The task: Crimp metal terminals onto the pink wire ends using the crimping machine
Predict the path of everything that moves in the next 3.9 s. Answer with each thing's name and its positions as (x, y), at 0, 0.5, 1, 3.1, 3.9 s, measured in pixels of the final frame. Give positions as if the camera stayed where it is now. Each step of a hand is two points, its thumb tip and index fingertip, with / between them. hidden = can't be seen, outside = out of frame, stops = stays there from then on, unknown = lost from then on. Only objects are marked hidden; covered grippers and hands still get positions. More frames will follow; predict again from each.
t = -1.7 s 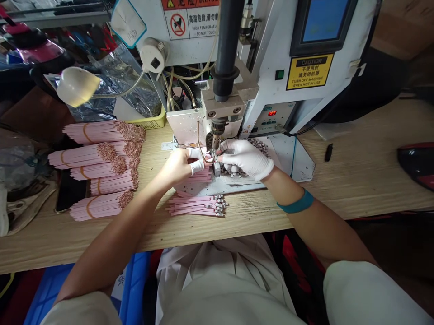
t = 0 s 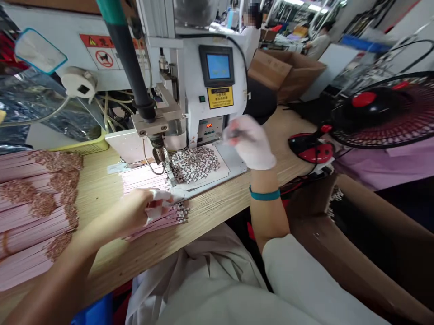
black tweezers: (248, 147) (250, 146) (173, 166) (168, 160) (162, 177)
pink wire: (163, 206) (160, 219) hidden hidden hidden
left hand: (159, 207)/(165, 207) (151, 216)/(160, 215) (132, 183)/(134, 185) (100, 181)/(112, 173) (118, 176)/(123, 173)
right hand: (233, 137)/(231, 131) (249, 142)/(257, 146) (186, 164)/(181, 159) (172, 164)/(176, 160) (169, 175)/(167, 174)

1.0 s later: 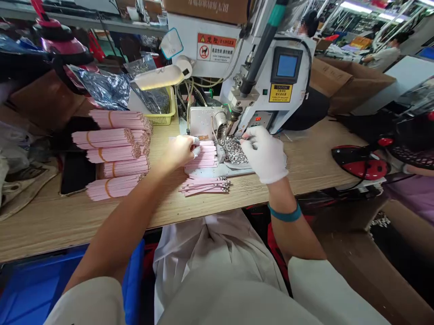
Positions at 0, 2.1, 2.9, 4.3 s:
black tweezers: (241, 139) (239, 133) (232, 146) (293, 150)
left hand: (197, 150)/(196, 153) (177, 142)/(183, 140) (189, 142)/(189, 143) (203, 156)/(205, 155)
right hand: (251, 139)/(248, 135) (240, 137)/(244, 135) (235, 146)/(233, 145) (302, 148)/(306, 148)

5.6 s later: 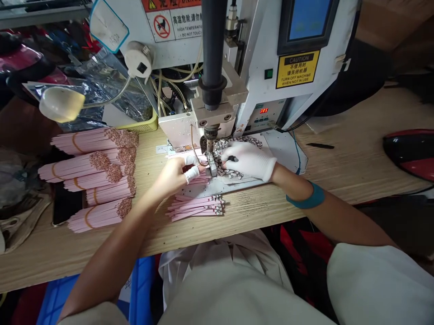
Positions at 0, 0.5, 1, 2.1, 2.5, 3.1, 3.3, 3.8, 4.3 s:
pink wire: (201, 166) (201, 162) (202, 162) (202, 162) (202, 161) (201, 162) (201, 162) (201, 164) (195, 198)
small metal terminal: (222, 161) (213, 157) (213, 157) (213, 159) (213, 159) (212, 160) (212, 160) (211, 164) hidden
left hand: (205, 169)/(200, 174) (203, 167)/(203, 168) (204, 169)/(202, 169) (204, 168)/(203, 170) (205, 169)/(201, 170) (202, 168)/(200, 170) (202, 169)/(201, 170) (201, 172)/(201, 174) (196, 176)/(200, 175)
right hand: (225, 161)/(224, 162) (217, 159)/(216, 157) (212, 160)/(213, 156) (212, 160)/(216, 154) (212, 160)/(216, 154) (212, 161)/(217, 154) (212, 160)/(217, 153) (217, 154)/(220, 150) (232, 160)/(227, 162)

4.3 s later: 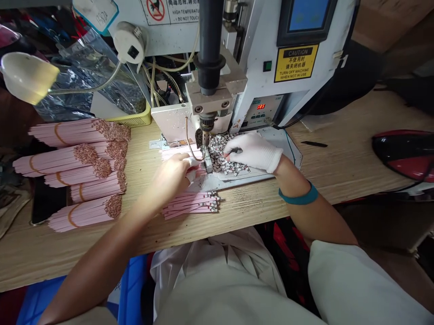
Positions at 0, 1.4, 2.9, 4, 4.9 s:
pink wire: (195, 165) (195, 162) (196, 158) (190, 189) (190, 189)
small metal terminal: hidden (209, 155) (209, 155) (208, 181) (208, 181)
small metal terminal: hidden hidden hidden (219, 152) (210, 151)
left hand: (191, 172)/(195, 171) (203, 164)/(198, 168) (195, 164)/(194, 166) (192, 173)/(194, 172) (194, 167)/(190, 171)
right hand: (228, 156)/(223, 158) (210, 157)/(212, 153) (209, 157)/(212, 150) (220, 153)/(221, 154) (211, 156)/(212, 152)

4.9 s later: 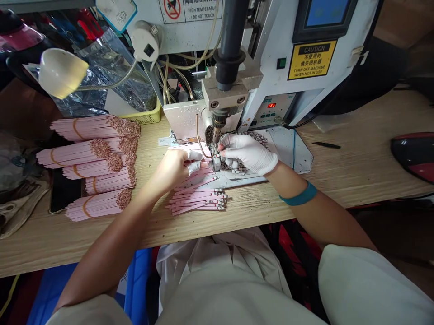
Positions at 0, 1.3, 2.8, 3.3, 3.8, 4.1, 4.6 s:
pink wire: hidden hidden (198, 159) (199, 158) (209, 164) (206, 161) (205, 157)
small metal terminal: hidden hidden hidden hidden (234, 158) (227, 147) (218, 152)
left hand: (203, 164)/(199, 168) (203, 161)/(204, 163) (189, 169)/(191, 170) (189, 169)/(197, 171) (211, 170)/(202, 172) (212, 167)/(203, 171) (211, 163)/(208, 164)
right hand: (221, 154)/(221, 149) (219, 153)/(221, 149) (234, 148)/(233, 153) (240, 147)/(241, 150) (235, 155)/(234, 155) (226, 151)/(227, 150) (220, 152)/(220, 149)

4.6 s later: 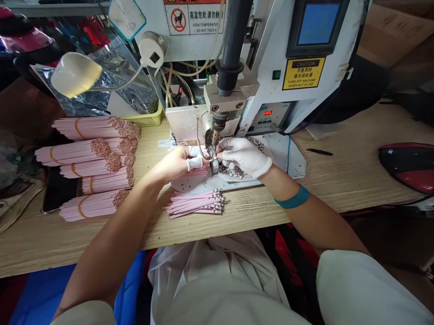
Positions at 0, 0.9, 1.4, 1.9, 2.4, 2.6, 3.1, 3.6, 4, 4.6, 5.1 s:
pink wire: (203, 160) (205, 158) (205, 160) (196, 192) hidden hidden hidden hidden hidden hidden hidden
pink wire: hidden hidden hidden hidden hidden (204, 167) (198, 167) (200, 177) (202, 161) (204, 159) (205, 158)
small metal terminal: hidden hidden hidden hidden (225, 150) (225, 149) (222, 149) (220, 151) (218, 152) stops
left hand: (210, 165)/(206, 167) (206, 163)/(203, 165) (204, 167)/(201, 170) (193, 173)/(191, 174) (192, 173)/(196, 178) (191, 172)/(192, 176) (191, 168)/(194, 172) (188, 184)/(196, 188) (202, 165)/(198, 169) (203, 164)/(203, 166) (204, 164)/(201, 167)
right hand: (218, 155)/(219, 152) (216, 157)/(219, 152) (222, 153)/(223, 149) (233, 166)/(229, 167) (226, 152)/(227, 154) (225, 151)/(226, 153) (223, 155)/(221, 151) (222, 156)/(221, 151) (220, 157)/(220, 153) stops

